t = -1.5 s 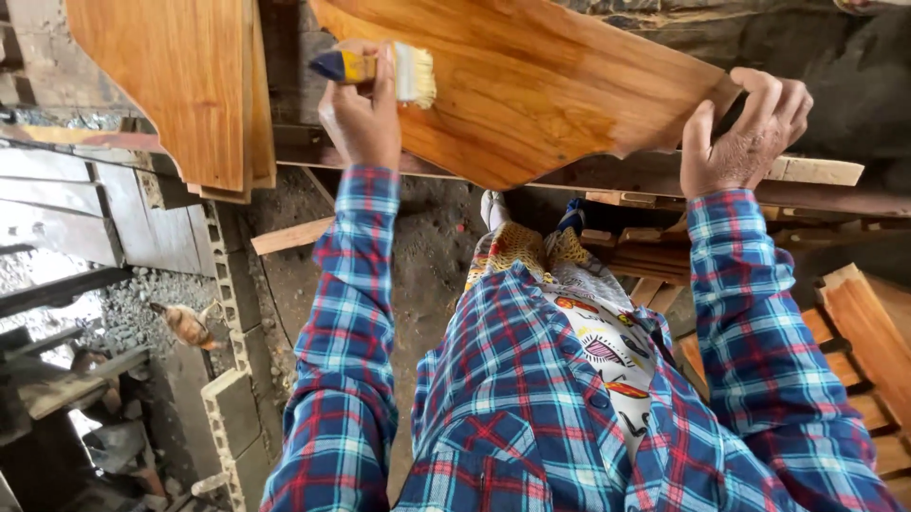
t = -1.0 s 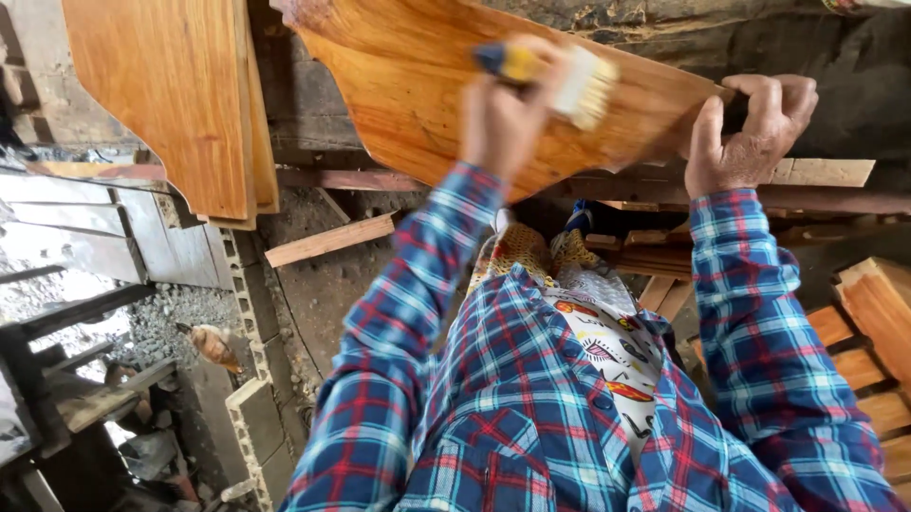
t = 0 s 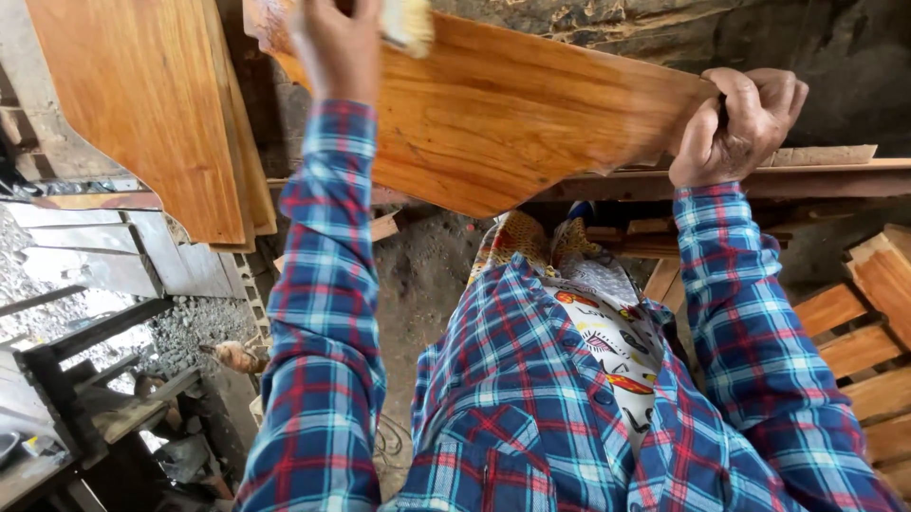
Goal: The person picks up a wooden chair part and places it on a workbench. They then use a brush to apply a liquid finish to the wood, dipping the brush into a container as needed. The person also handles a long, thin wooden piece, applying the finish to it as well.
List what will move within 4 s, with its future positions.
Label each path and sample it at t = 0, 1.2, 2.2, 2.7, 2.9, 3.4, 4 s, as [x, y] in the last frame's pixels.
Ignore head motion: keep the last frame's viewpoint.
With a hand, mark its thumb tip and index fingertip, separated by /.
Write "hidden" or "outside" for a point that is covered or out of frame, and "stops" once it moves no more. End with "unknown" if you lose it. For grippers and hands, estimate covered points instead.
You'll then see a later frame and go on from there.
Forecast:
paintbrush with yellow and blue handle: [390, 17] [469, 69] [436, 97] [352, 109] [318, 114] [319, 135] [559, 216]
curved wooden chair panel: [481, 108] [491, 114] [516, 112] [518, 106] [519, 104] [521, 98] [497, 118]
left hand: outside [449, 71]/[437, 66] [448, 111]/[458, 94] unknown
right hand: [713, 108]/[701, 82] [706, 111]/[697, 80] [737, 101]/[714, 79] unknown

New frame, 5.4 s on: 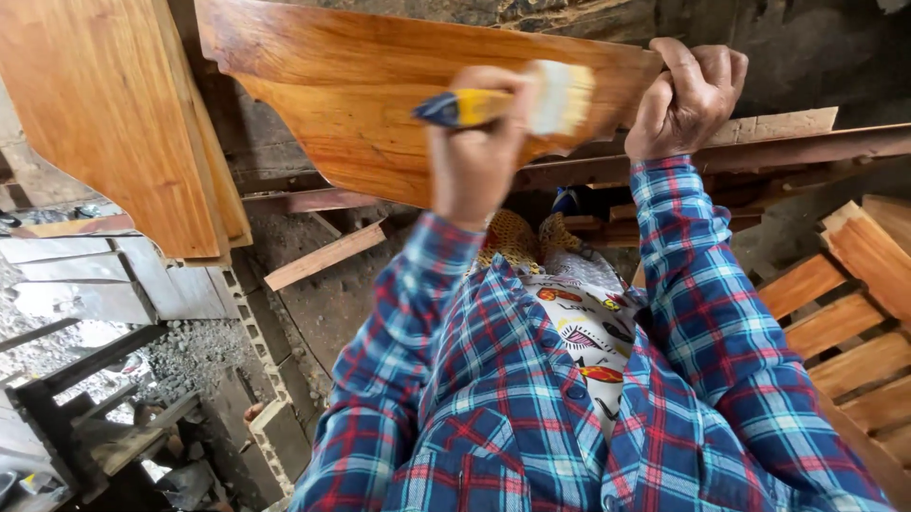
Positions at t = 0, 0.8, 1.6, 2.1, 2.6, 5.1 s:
paintbrush with yellow and blue handle: [505, 104] [535, 63] [567, 65] [359, 68] [560, 150] [281, 25]
curved wooden chair panel: [420, 97] [418, 98] [426, 108] [455, 109] [438, 112] hidden
left hand: [529, 91]/[523, 91] [560, 53]/[555, 52] [571, 74]/[575, 57] [376, 58]/[370, 56] [562, 139]/[552, 133] [290, 29]/[284, 21]

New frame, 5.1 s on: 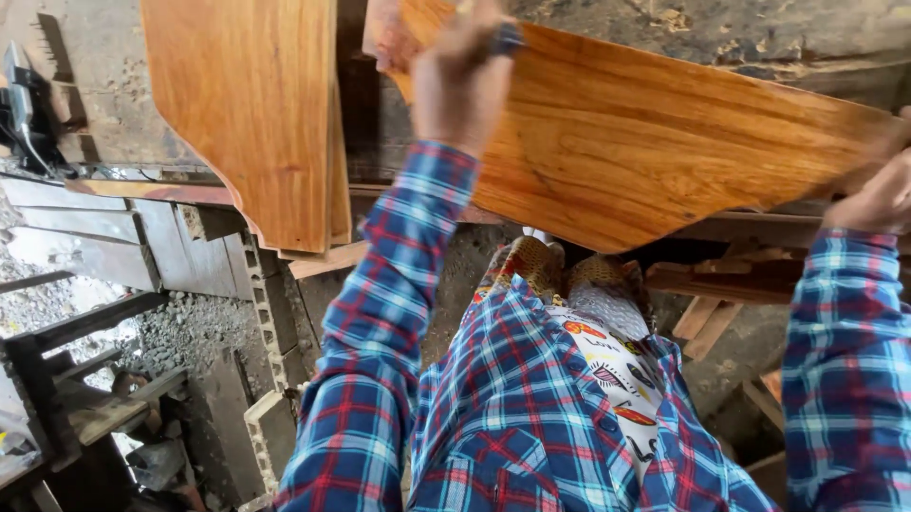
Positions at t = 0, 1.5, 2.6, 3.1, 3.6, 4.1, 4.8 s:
paintbrush with yellow and blue handle: [498, 31] [792, 224] [350, 295] [354, 291] [401, 283] [592, 132] [608, 37]
curved wooden chair panel: hidden [634, 134] [583, 131] [554, 145] [578, 107] [578, 93] [599, 90]
left hand: [505, 37]/[505, 27] [808, 231]/[810, 212] [342, 285]/[345, 287] [344, 278]/[347, 283] [423, 272]/[407, 266] [634, 128]/[620, 106] [648, 12]/[651, 5]

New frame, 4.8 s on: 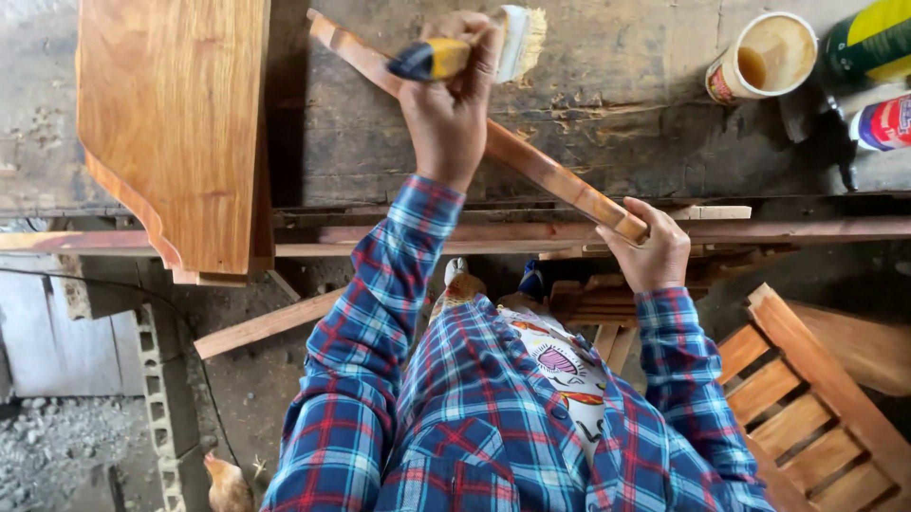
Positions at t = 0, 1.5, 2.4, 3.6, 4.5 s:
paintbrush with yellow and blue handle: [467, 54] [668, 177] [669, 204] [671, 223] [656, 217]
left hand: [486, 38]/[488, 37] [650, 173]/[717, 131] [692, 187]/[711, 169] [681, 210]/[693, 196] [649, 209]/[683, 194]

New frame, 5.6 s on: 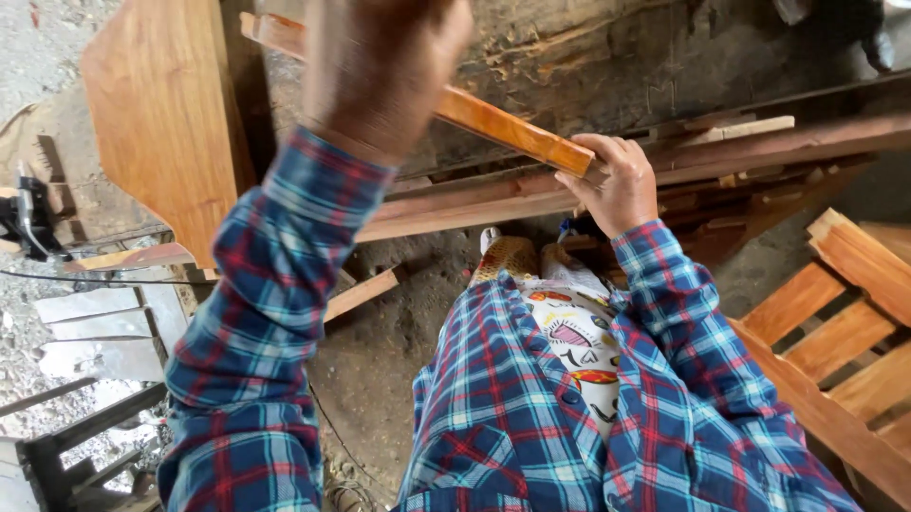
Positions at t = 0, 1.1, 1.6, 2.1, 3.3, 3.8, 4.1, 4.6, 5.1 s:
paintbrush with yellow and blue handle: hidden [445, 140] [429, 128] [493, 137] [593, 196] [472, 111] [486, 54] [574, 173] [473, 97]
curved wooden chair panel: [444, 105] [358, 61] [523, 125] [563, 148] [332, 47] [311, 36] [510, 121] [427, 85] [404, 78]
left hand: [437, 2]/[444, 3] [458, 143]/[472, 165] [411, 121]/[423, 151] [462, 148]/[461, 141] [578, 171]/[593, 201] [504, 147]/[468, 130] [484, 87]/[467, 25] [577, 152]/[592, 151] [510, 89]/[495, 74]
right hand: [561, 178]/[574, 145] [559, 173]/[582, 153] [564, 176]/[586, 148] [566, 176]/[589, 148] [582, 176]/[595, 161] [555, 168]/[581, 142] [565, 168]/[590, 145] [585, 167]/[591, 140] [570, 172]/[599, 133]

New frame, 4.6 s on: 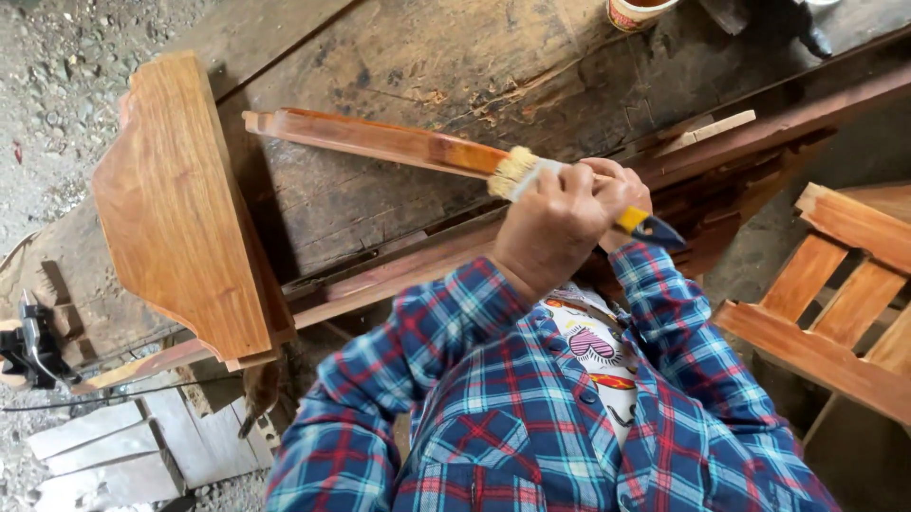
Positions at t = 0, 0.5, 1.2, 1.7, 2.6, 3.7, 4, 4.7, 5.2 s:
paintbrush with yellow and blue handle: [587, 202] [489, 154] [493, 174] [373, 143] [451, 131] [405, 144] [204, 101] [471, 212] [155, 204]
curved wooden chair panel: [420, 149] [400, 148] [424, 148] [448, 148] [423, 130] [424, 123] [450, 140] [440, 131] [446, 139]
left hand: [584, 182]/[599, 179] [520, 141]/[507, 131] [524, 168]/[509, 160] [387, 143]/[367, 123] [456, 147]/[425, 99] [426, 154]/[399, 120] [220, 89]/[218, 89] [485, 206]/[481, 183] [155, 181]/[156, 173]
right hand: [580, 194]/[580, 168] [568, 201]/[588, 161] [569, 197]/[586, 162] [566, 198]/[586, 167] [573, 197]/[601, 167] [572, 198]/[601, 170] [571, 199]/[598, 173] [600, 187]/[608, 164] [588, 182]/[606, 149]

